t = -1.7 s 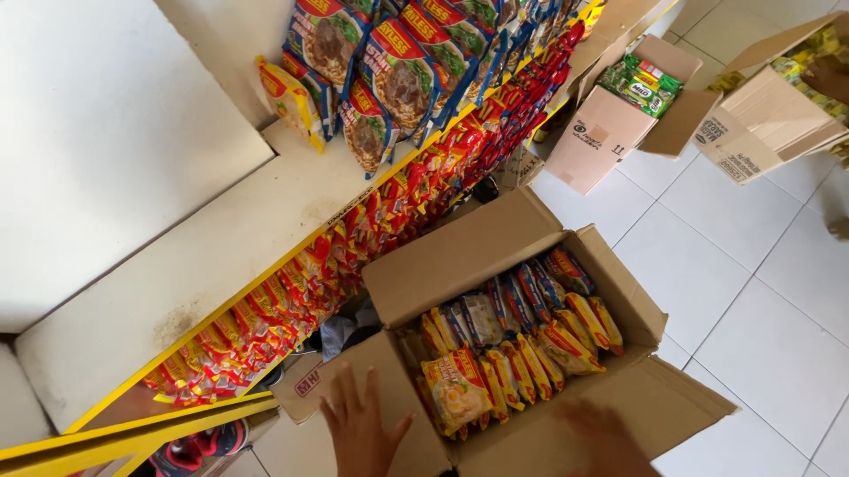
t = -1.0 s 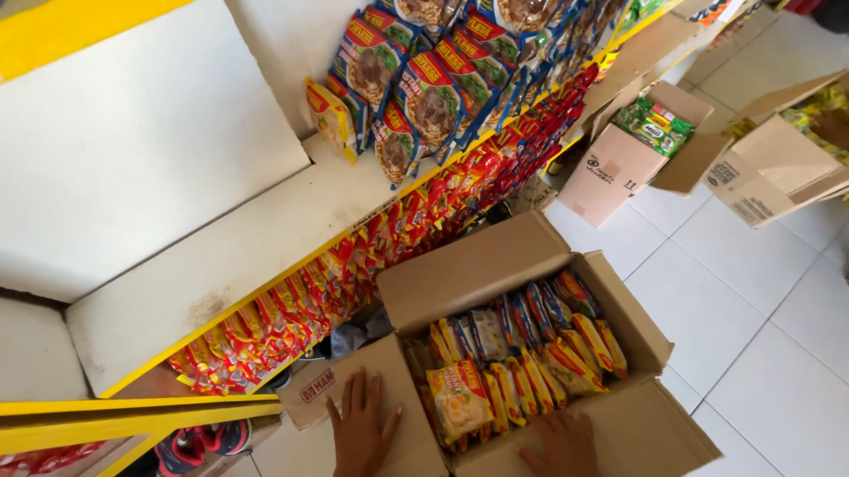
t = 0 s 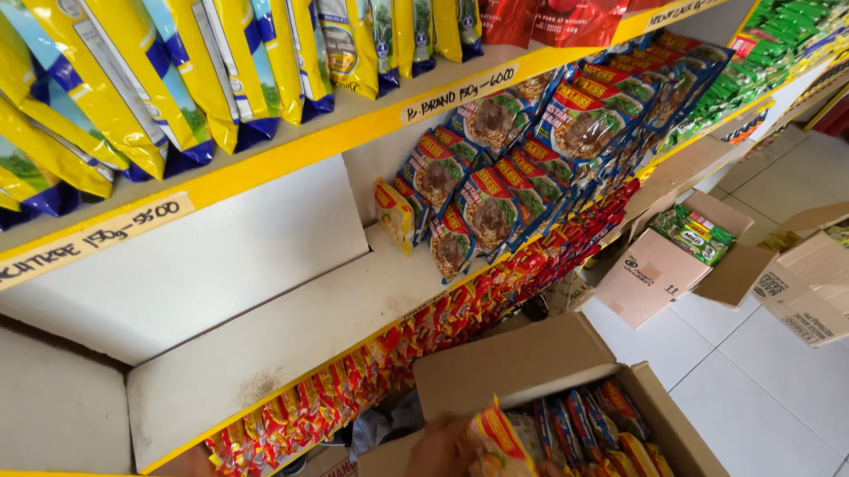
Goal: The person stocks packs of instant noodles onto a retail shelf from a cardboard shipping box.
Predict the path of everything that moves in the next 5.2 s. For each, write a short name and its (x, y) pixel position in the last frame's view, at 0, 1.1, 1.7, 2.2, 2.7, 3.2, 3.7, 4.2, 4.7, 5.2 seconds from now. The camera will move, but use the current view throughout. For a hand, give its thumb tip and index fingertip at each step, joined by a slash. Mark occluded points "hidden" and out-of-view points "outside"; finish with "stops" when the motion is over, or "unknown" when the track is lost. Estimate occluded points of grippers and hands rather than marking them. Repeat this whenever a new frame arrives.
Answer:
yellow instant noodle pack: (499, 448) (393, 224) (382, 213) (383, 212) (390, 221) stops
yellow instant noodle pack: hidden hidden hidden hidden hidden hidden outside outside outside (494, 384)
left hand: (470, 436)/(468, 405) (390, 245)/(381, 230) (387, 250)/(376, 225) (390, 247)/(380, 224) (409, 314)/(395, 293) (501, 463)/(491, 441) outside outside/(489, 465) (505, 463)/(498, 451) (463, 367)/(458, 353)
right hand: (519, 449)/(523, 438) (404, 240)/(412, 232) (391, 253)/(391, 237) (389, 245)/(389, 232) (464, 320)/(450, 309) outside outside outside outside (503, 419)/(506, 411)

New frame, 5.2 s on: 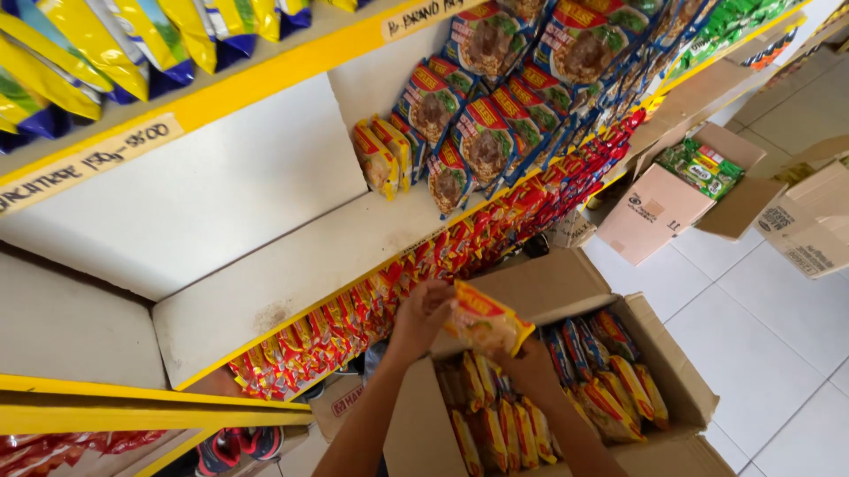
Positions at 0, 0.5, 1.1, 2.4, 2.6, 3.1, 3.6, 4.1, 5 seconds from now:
yellow instant noodle pack: (487, 322) (441, 201) (430, 178) (434, 182) (441, 172) stops
yellow instant noodle pack: hidden hidden hidden hidden hidden (501, 431) (501, 423) (516, 418) (469, 296)
left hand: (453, 304)/(449, 291) (419, 200)/(416, 179) (429, 201)/(411, 174) (446, 218)/(429, 195) (468, 271)/(458, 254) (488, 402)/(490, 395) (493, 406)/(499, 399) (505, 400)/(493, 385) (417, 278)/(416, 269)
right hand: (493, 352)/(496, 345) (446, 233)/(462, 228) (433, 206)/(455, 199) (467, 239)/(481, 219) (497, 290)/(504, 276) (508, 441)/(516, 436) (498, 443)/(520, 444) (544, 414)/(540, 414) (482, 318)/(487, 305)

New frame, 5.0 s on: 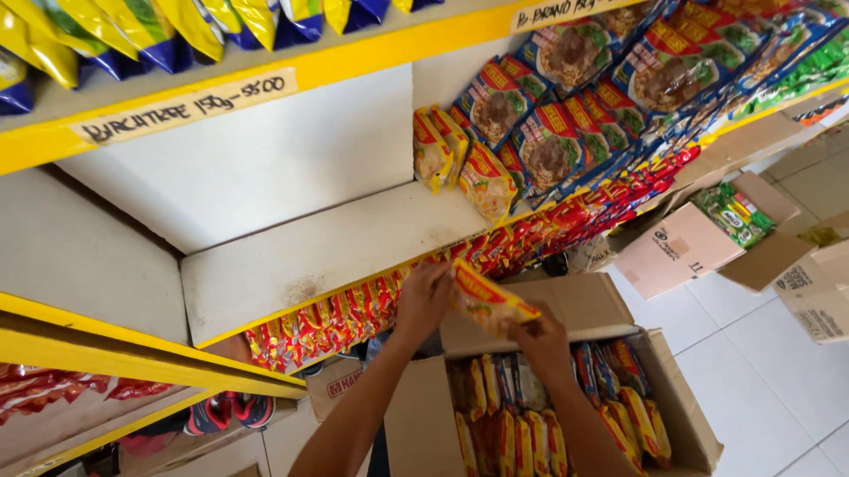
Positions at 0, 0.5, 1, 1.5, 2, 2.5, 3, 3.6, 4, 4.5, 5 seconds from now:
yellow instant noodle pack: (490, 299) (478, 197) (471, 187) stops
yellow instant noodle pack: hidden hidden hidden hidden hidden (470, 399) (482, 397) (504, 387) (490, 349) (449, 225) (447, 190)
left hand: (450, 273)/(450, 264) (450, 175)/(448, 163) (468, 212)/(453, 180) (472, 210)/(456, 180) (488, 314)/(474, 292) (477, 366)/(468, 352) (483, 374)/(475, 353) (511, 367)/(493, 352) (483, 347)/(464, 318) (436, 229)/(420, 201) (437, 195)/(420, 167)
right hand: (504, 323)/(509, 311) (487, 223)/(498, 214) (473, 242)/(483, 220) (471, 246)/(480, 218) (512, 341)/(510, 332) (467, 428)/(465, 419) (466, 418)/(465, 409) (492, 415)/(503, 417) (500, 371)/(501, 368) (465, 255)/(465, 254) (454, 231)/(467, 209)

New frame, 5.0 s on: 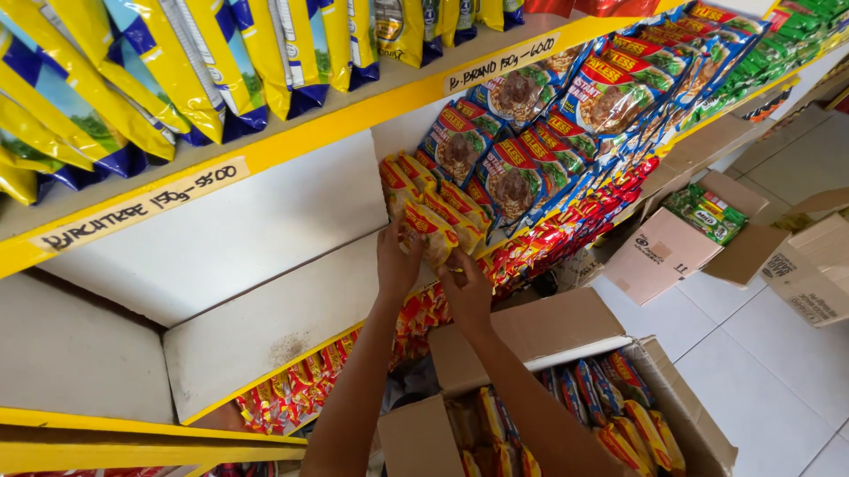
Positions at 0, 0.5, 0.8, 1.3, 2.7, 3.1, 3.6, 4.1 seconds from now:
yellow instant noodle pack: hidden hidden hidden outside (426, 296) (405, 246) (415, 247) (419, 245)
left hand: (422, 237)/(402, 213) (419, 242)/(399, 222) (447, 311)/(417, 289) (517, 449)/(506, 437) (424, 324)/(389, 291) (417, 274)/(373, 248) (425, 277)/(387, 245) (428, 276)/(394, 243)
right hand: (442, 270)/(451, 247) (451, 284)/(461, 258) (518, 346)/(518, 326) outside (443, 319)/(451, 288) (416, 262)/(425, 242) (431, 271)/(438, 244) (437, 269)/(448, 239)

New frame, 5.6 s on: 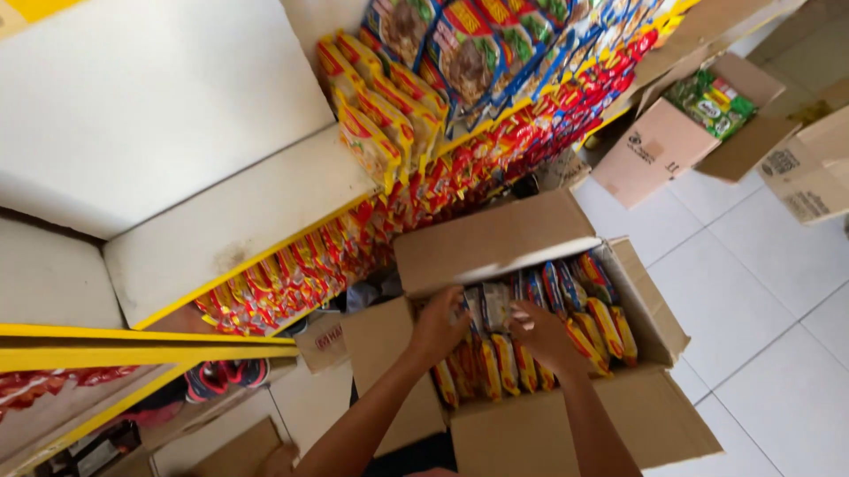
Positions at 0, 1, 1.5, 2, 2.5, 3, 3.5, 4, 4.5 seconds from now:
yellow instant noodle pack: (488, 367) (482, 372) (395, 266) (341, 163) (339, 148) (342, 150) (349, 149) (356, 156) (356, 156)
left hand: (468, 315)/(458, 287) (471, 353)/(466, 350) (376, 265)/(360, 236) (331, 159)/(310, 129) (350, 183)/(318, 147) (354, 185)/(327, 153) (357, 186)/(329, 152) (361, 208)/(312, 172) (499, 358)/(490, 339)
right hand: (510, 322)/(513, 301) (489, 388)/(503, 375) (434, 287)/(439, 276) (373, 194)/(380, 173) (355, 212)/(362, 186) (352, 217)/(360, 183) (373, 227)/(383, 194) (494, 288)/(494, 268) (509, 364)/(519, 335)

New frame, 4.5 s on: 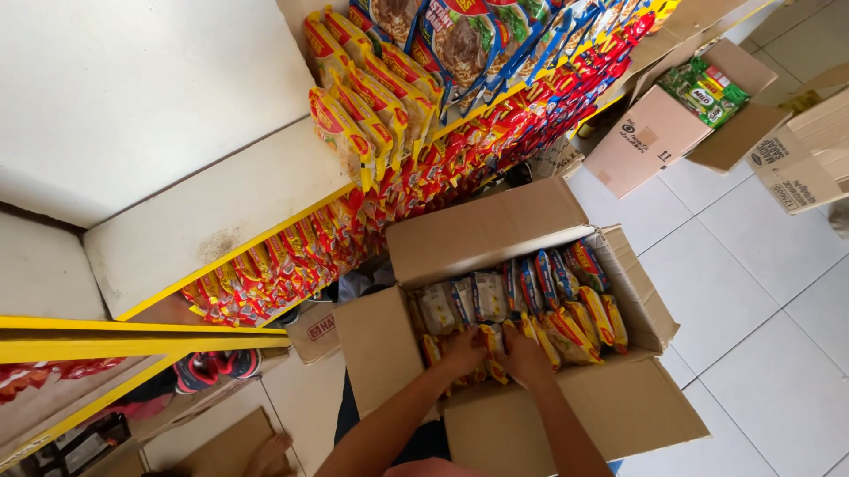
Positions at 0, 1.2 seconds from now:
yellow instant noodle pack: (494, 352) (454, 320)
left hand: (485, 347)/(476, 328) (443, 343)/(440, 320)
right hand: (494, 353)/(505, 324) (462, 344)/(473, 319)

